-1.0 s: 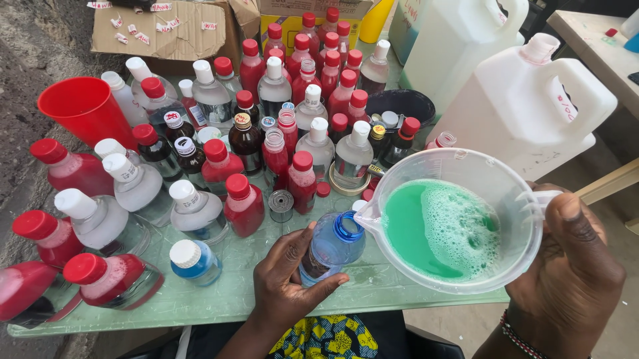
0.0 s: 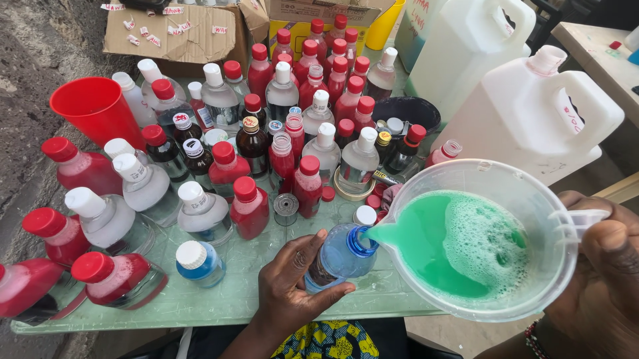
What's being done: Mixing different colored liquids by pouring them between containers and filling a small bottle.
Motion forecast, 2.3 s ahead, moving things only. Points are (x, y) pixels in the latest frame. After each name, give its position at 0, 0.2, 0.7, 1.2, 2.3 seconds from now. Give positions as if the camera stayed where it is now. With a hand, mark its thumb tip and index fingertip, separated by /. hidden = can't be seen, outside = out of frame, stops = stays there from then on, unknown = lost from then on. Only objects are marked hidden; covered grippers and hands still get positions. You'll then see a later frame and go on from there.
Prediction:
clear plastic measuring jug: (481, 239) (485, 245) (489, 249) (486, 248) (492, 251)
right hand: (612, 231)/(568, 228) (610, 238)/(568, 233) (612, 242)/(563, 234) (604, 239)/(551, 235) (610, 243)/(566, 232)

